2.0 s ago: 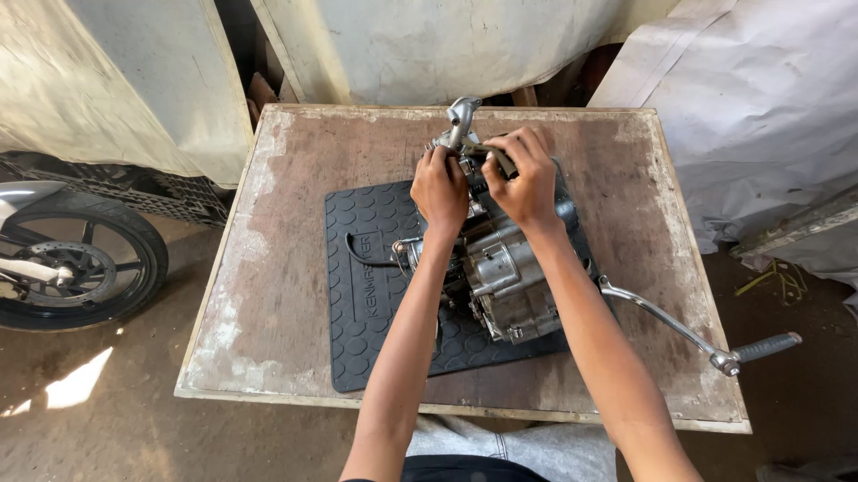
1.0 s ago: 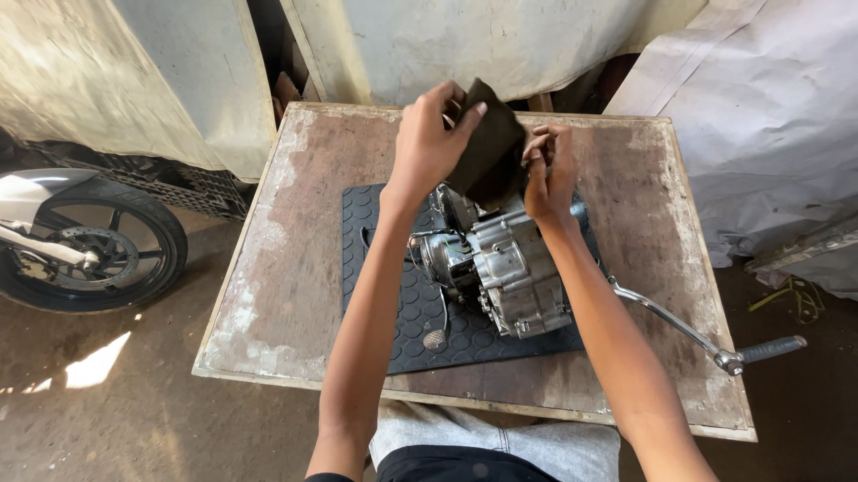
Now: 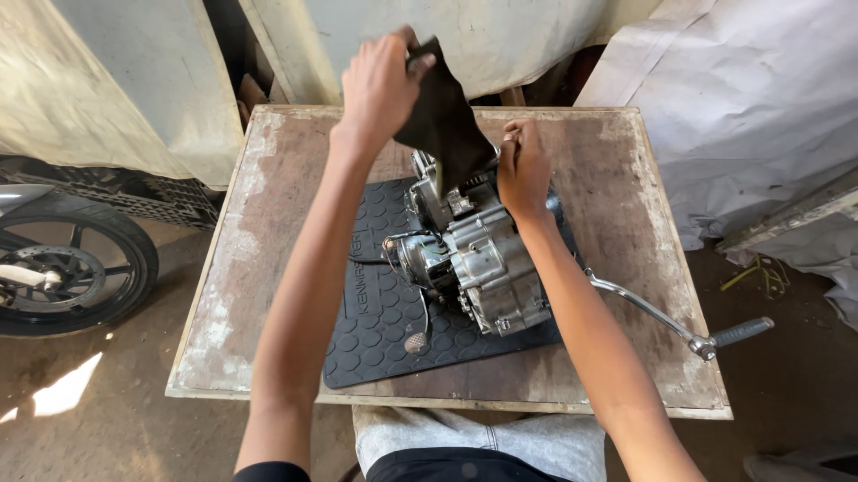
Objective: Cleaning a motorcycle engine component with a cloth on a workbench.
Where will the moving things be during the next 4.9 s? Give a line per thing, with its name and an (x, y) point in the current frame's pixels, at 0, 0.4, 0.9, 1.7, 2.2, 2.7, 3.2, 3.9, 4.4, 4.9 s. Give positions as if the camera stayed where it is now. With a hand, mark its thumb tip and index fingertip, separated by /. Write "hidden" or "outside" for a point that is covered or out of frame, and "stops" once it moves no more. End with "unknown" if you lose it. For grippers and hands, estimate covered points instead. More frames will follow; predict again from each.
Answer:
dark olive cloth: (442, 118) (414, 149) (483, 177) (442, 199) (443, 169) (462, 157) (472, 160) (462, 171) (480, 160) (469, 167)
left hand: (425, 60)/(409, 54) (457, 146)/(451, 143) (492, 177)/(491, 169) (426, 180)/(412, 171) (479, 189)/(453, 144) (481, 187)/(450, 165) (485, 185)/(462, 153) (487, 204)/(472, 157) (492, 179)/(468, 153) (479, 193)/(462, 155)
right hand: (506, 137)/(504, 129) (518, 137)/(507, 129) (522, 137)/(513, 130) (516, 139)/(512, 135) (520, 138)/(514, 134) (520, 142)/(517, 138) stops

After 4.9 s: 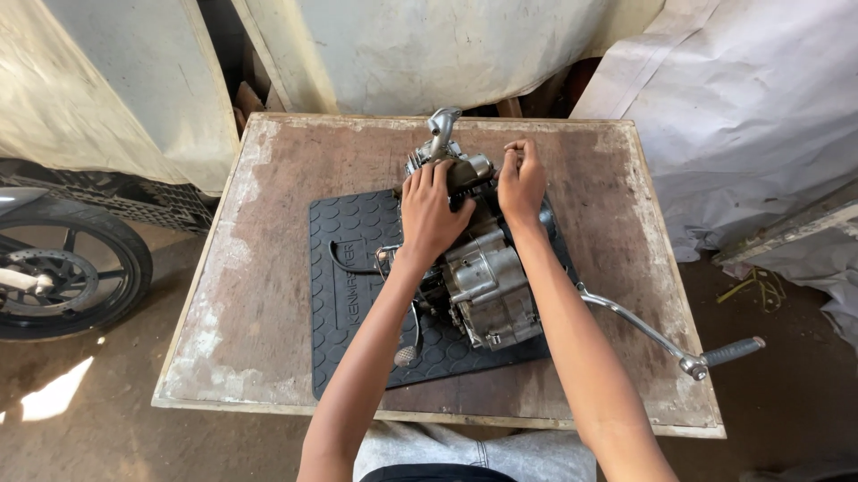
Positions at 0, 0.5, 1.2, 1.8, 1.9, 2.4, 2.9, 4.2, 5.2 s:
dark olive cloth: (457, 175) (455, 167) (447, 169) (439, 178) (442, 173) (445, 178) (454, 190) (441, 180) (441, 168)
left hand: (467, 201)/(449, 163) (461, 195)/(445, 165) (444, 167)/(442, 157) (440, 189)/(433, 166) (442, 178)/(437, 162) (447, 199)/(443, 166) (459, 212)/(461, 176) (459, 203)/(409, 137) (450, 179)/(441, 169)

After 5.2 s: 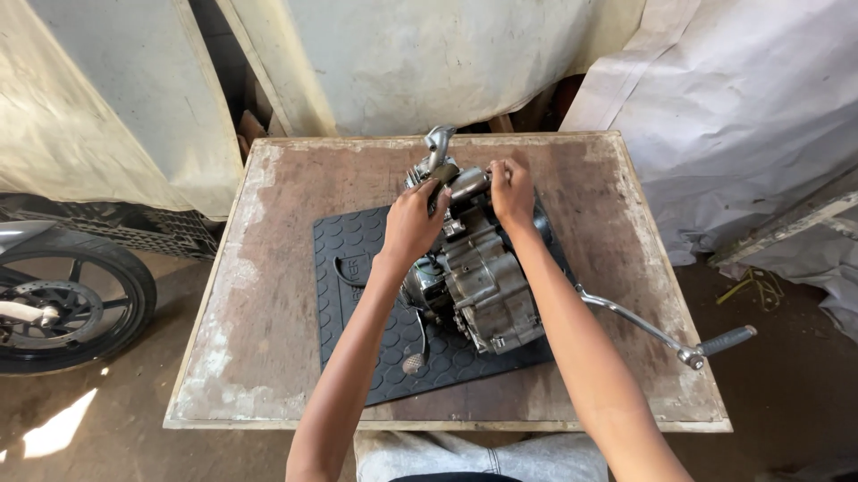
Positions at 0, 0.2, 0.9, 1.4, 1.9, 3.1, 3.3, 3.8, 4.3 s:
dark olive cloth: (440, 182) (445, 186) (437, 197) (443, 197) (442, 201) (441, 193) stops
left hand: (448, 192)/(440, 183) (471, 221)/(433, 172) (462, 216)/(448, 190) (464, 217)/(441, 193) (473, 215)/(447, 189) (459, 218)/(443, 183) (455, 221)/(441, 187) (484, 212)/(456, 184) (453, 202)/(446, 189)
right hand: (494, 163)/(487, 172) (498, 162)/(489, 173) (499, 161)/(490, 172) (513, 163)/(501, 167) stops

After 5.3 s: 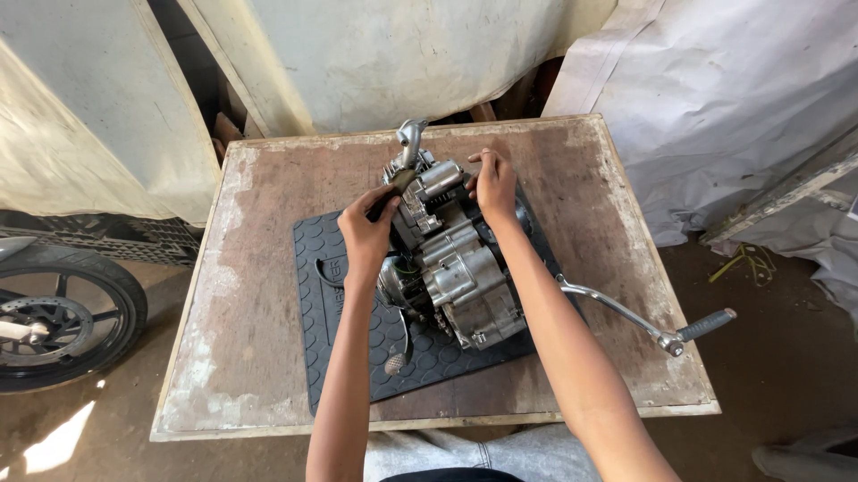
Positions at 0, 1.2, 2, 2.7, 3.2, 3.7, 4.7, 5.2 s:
dark olive cloth: (393, 190) (412, 186) (409, 184) (423, 179) (406, 186) (425, 180) (414, 188) (437, 193)
left hand: (396, 198)/(392, 184) (430, 214)/(419, 179) (434, 228)/(418, 183) (465, 195)/(433, 179) (457, 229)/(428, 188) (467, 190)/(420, 165) (472, 196)/(425, 150) (459, 208)/(433, 175)

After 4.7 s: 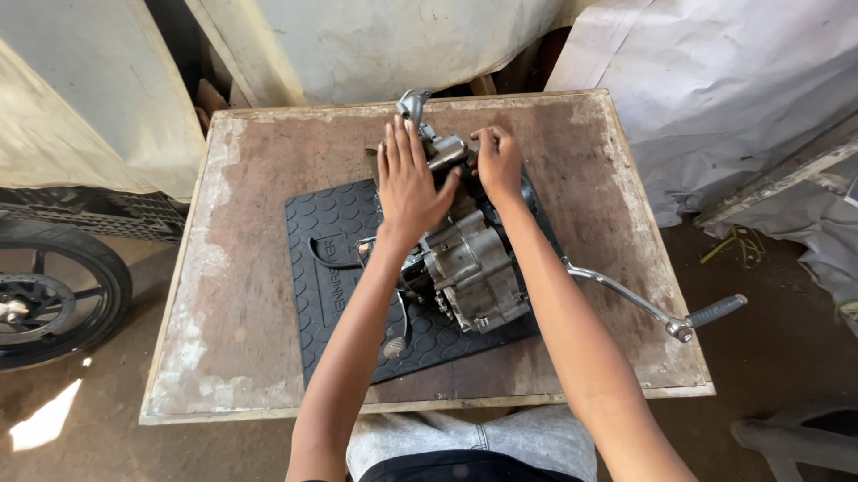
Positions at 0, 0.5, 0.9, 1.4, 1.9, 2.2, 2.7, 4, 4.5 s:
dark olive cloth: (398, 163) (423, 169) (404, 169) (410, 162) (412, 162) (407, 164) (419, 162) (422, 170) (424, 163)
left hand: (459, 173)/(410, 123) (446, 186)/(419, 150) (447, 212)/(429, 176) (447, 176)/(414, 157) (435, 206)/(420, 160) (454, 195)/(424, 158) (445, 173)/(422, 144) (446, 185)/(422, 148) (452, 164)/(420, 148)

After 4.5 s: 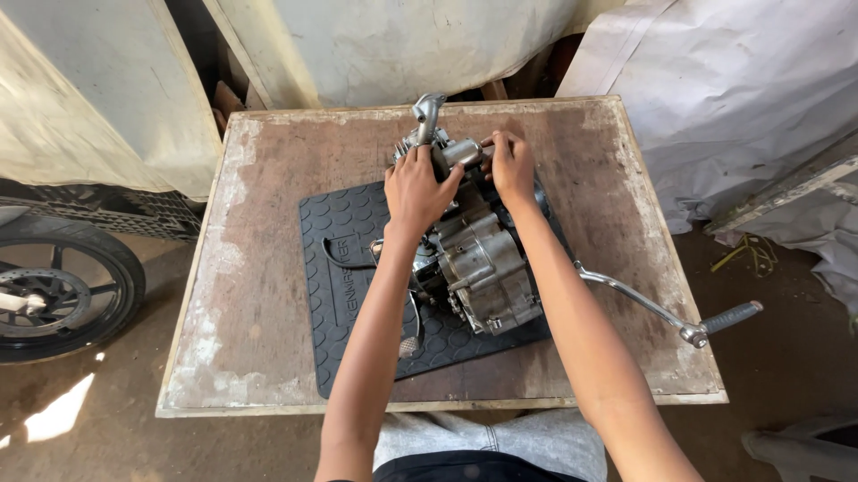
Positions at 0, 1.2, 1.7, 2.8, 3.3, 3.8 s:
dark olive cloth: (433, 165) (430, 173) (411, 183) (422, 186) (435, 165) (419, 193)
left hand: (461, 167)/(429, 150) (424, 150)/(428, 146) (429, 179)/(415, 158) (424, 168)/(411, 159) (445, 148)/(433, 147) (418, 170)/(406, 162)

